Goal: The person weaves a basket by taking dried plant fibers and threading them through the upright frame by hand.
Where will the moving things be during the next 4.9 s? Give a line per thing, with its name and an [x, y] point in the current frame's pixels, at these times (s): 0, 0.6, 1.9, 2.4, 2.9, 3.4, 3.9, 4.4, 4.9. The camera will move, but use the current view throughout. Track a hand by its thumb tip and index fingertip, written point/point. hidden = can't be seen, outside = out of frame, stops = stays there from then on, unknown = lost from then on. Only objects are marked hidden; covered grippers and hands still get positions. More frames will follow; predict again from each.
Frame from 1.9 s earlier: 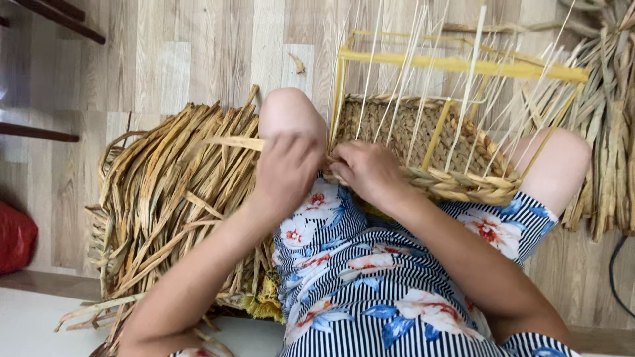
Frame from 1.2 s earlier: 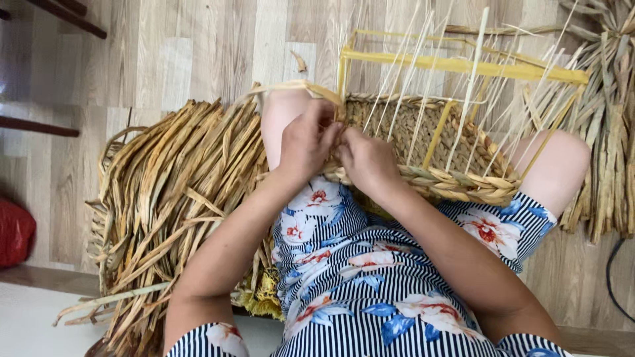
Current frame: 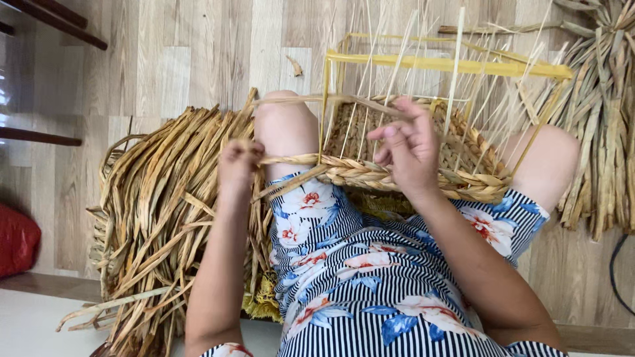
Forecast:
woven basket with yellow frame and upright sticks: [435, 124] [432, 118] [480, 96] [401, 131] [384, 132] [375, 128] stops
long golden dried fiber strand: [283, 160] [304, 175] [359, 160] [416, 237] [385, 242] [381, 243] [376, 246] [374, 247] [362, 252]
left hand: [252, 149]/[248, 147] [289, 187]/[277, 172] [319, 178]/[323, 169] [287, 109]/[280, 113] [290, 119]/[272, 115] [417, 186]/[415, 182] [433, 150]/[440, 165] [428, 177]/[444, 163] [403, 184]/[409, 182]
right hand: [389, 124]/[407, 96] [329, 154]/[325, 146] [387, 117]/[396, 120] [502, 160]/[507, 157] [475, 167]/[480, 166] [470, 167]/[473, 166] [460, 173]/[462, 176] [452, 178]/[457, 180] [454, 174]/[452, 174]

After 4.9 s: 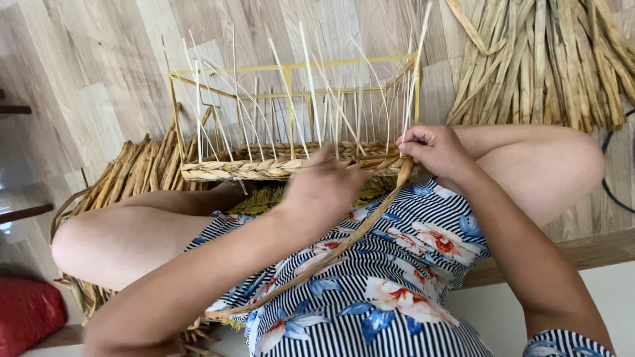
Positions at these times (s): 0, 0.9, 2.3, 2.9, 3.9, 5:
woven basket with yellow frame and upright sticks: [296, 124] [317, 130] [338, 130] [339, 132] [304, 130] [288, 128]
long golden dried fiber strand: [332, 255] [356, 257] [373, 262] [373, 262] [348, 250] [325, 249]
pale tan dried fiber strand: hidden hidden hidden hidden [381, 92] [280, 160]
left hand: [336, 189]/[343, 183] [163, 131]/[168, 125] [182, 179]/[183, 177] [161, 171]/[158, 170] [382, 157]/[382, 139] [382, 187]/[372, 171]
right hand: [401, 146]/[399, 147] [422, 146]/[418, 141] [459, 141]/[459, 140] [453, 137]/[452, 136] [404, 145]/[402, 138] [393, 141]/[395, 142]

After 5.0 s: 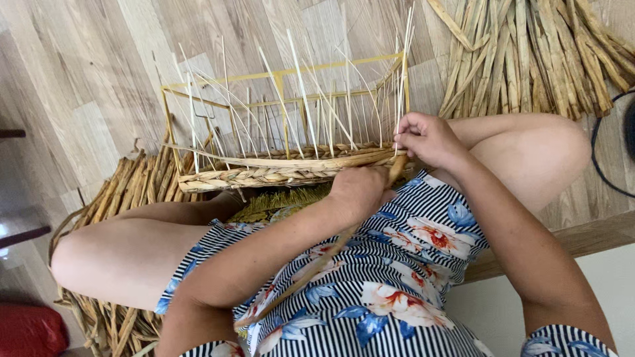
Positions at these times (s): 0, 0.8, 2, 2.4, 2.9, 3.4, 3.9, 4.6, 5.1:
long golden dried fiber strand: [332, 250] [287, 104] [280, 179] [271, 172] [261, 128] [279, 127] [262, 85] [271, 175] [255, 164]
pale tan dried fiber strand: [283, 162] [308, 166] [250, 208] [239, 179] [242, 175] [251, 185] [270, 183] [258, 187] hidden
left hand: [388, 184]/[377, 168] [295, 138]/[299, 122] [359, 173]/[353, 155] [346, 161]/[356, 150] [319, 162]/[326, 157] [356, 170]/[347, 169] [366, 162]/[374, 179] [349, 181]/[344, 162] [328, 158]/[331, 152]
right hand: [397, 137]/[399, 138] [390, 148]/[393, 146] [388, 142]/[386, 141] [387, 143]/[385, 142] [372, 157]/[372, 153] [379, 155]/[383, 153] [376, 154]/[376, 149] [373, 145]/[377, 146] [356, 154]/[363, 150]

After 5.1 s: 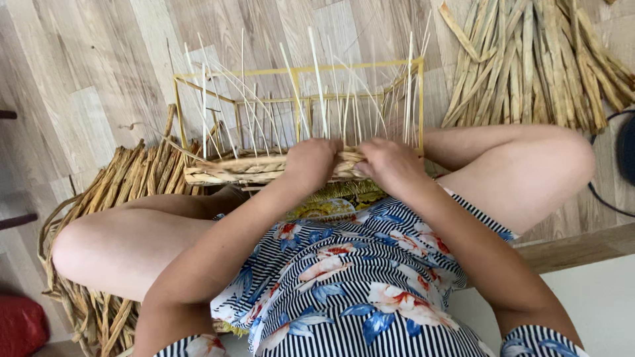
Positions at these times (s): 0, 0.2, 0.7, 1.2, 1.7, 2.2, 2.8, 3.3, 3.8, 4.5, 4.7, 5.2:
woven basket with yellow frame and upright sticks: [301, 127] [304, 126] [306, 126] [305, 126] [306, 128] [309, 131] [310, 130] stops
long golden dried fiber strand: [253, 164] [270, 140] [269, 125] hidden hidden hidden hidden hidden hidden hidden hidden hidden
left hand: [329, 163]/[333, 157] [351, 172]/[359, 165] [359, 161]/[368, 173] [352, 185]/[339, 180] [341, 179]/[340, 174] [325, 163]/[331, 152] [353, 149]/[360, 150] [354, 170]/[353, 157] [324, 187]/[317, 169] [286, 210]/[288, 177] [152, 171]/[141, 145] [328, 170]/[337, 159]
right hand: [358, 161]/[366, 157] [366, 159]/[373, 160] [366, 158]/[368, 153] [366, 150]/[361, 149] [365, 151]/[362, 152] [353, 159]/[355, 156] [366, 170]/[370, 165] [356, 163]/[361, 163] [359, 153]/[356, 153] [345, 167]/[347, 167] [344, 166]/[351, 166] [350, 159]/[357, 165]

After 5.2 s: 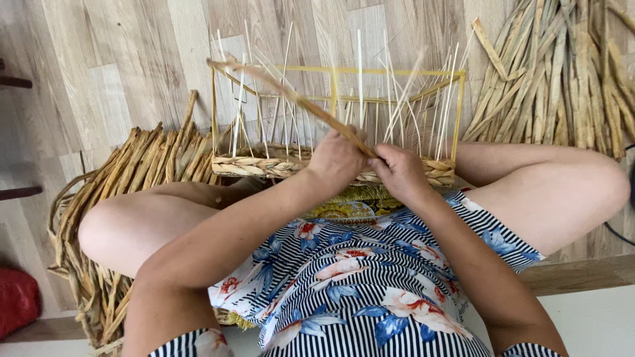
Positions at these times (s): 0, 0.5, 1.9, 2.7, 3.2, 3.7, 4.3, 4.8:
woven basket with yellow frame and upright sticks: [335, 127] [337, 129] [337, 129] [341, 129] [368, 126] stops
left hand: [346, 168]/[356, 158] [352, 169]/[353, 170] [318, 163]/[322, 155] [359, 168]/[365, 172] [348, 159]/[351, 153] [343, 161]/[345, 146] [349, 153]/[355, 151] [345, 168]/[340, 166]
right hand: [369, 159]/[375, 166] [366, 162]/[375, 169] [367, 149]/[370, 150] [354, 154]/[357, 156] [374, 153]/[377, 156] [378, 151]/[381, 157] [370, 144]/[372, 147] [362, 151]/[365, 154]

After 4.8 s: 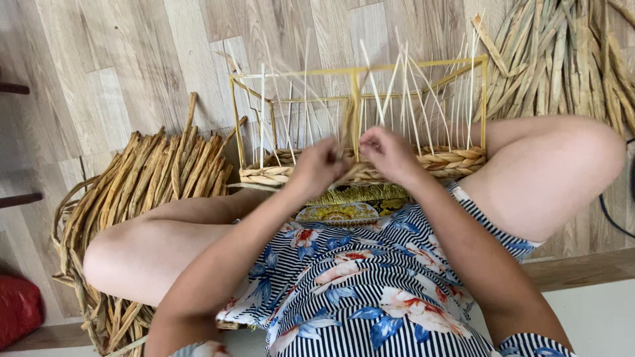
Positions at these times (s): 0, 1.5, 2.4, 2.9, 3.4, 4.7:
left hand: [343, 168]/[338, 166] [316, 171]/[322, 161] [333, 163]/[325, 147] [316, 165]/[311, 156] [321, 161]/[316, 154] [313, 163]/[311, 159]
right hand: [360, 150]/[363, 153] [346, 158]/[352, 159] [339, 162]/[342, 166] [345, 147]/[341, 148] [333, 153]/[337, 156] [332, 148]/[331, 148]

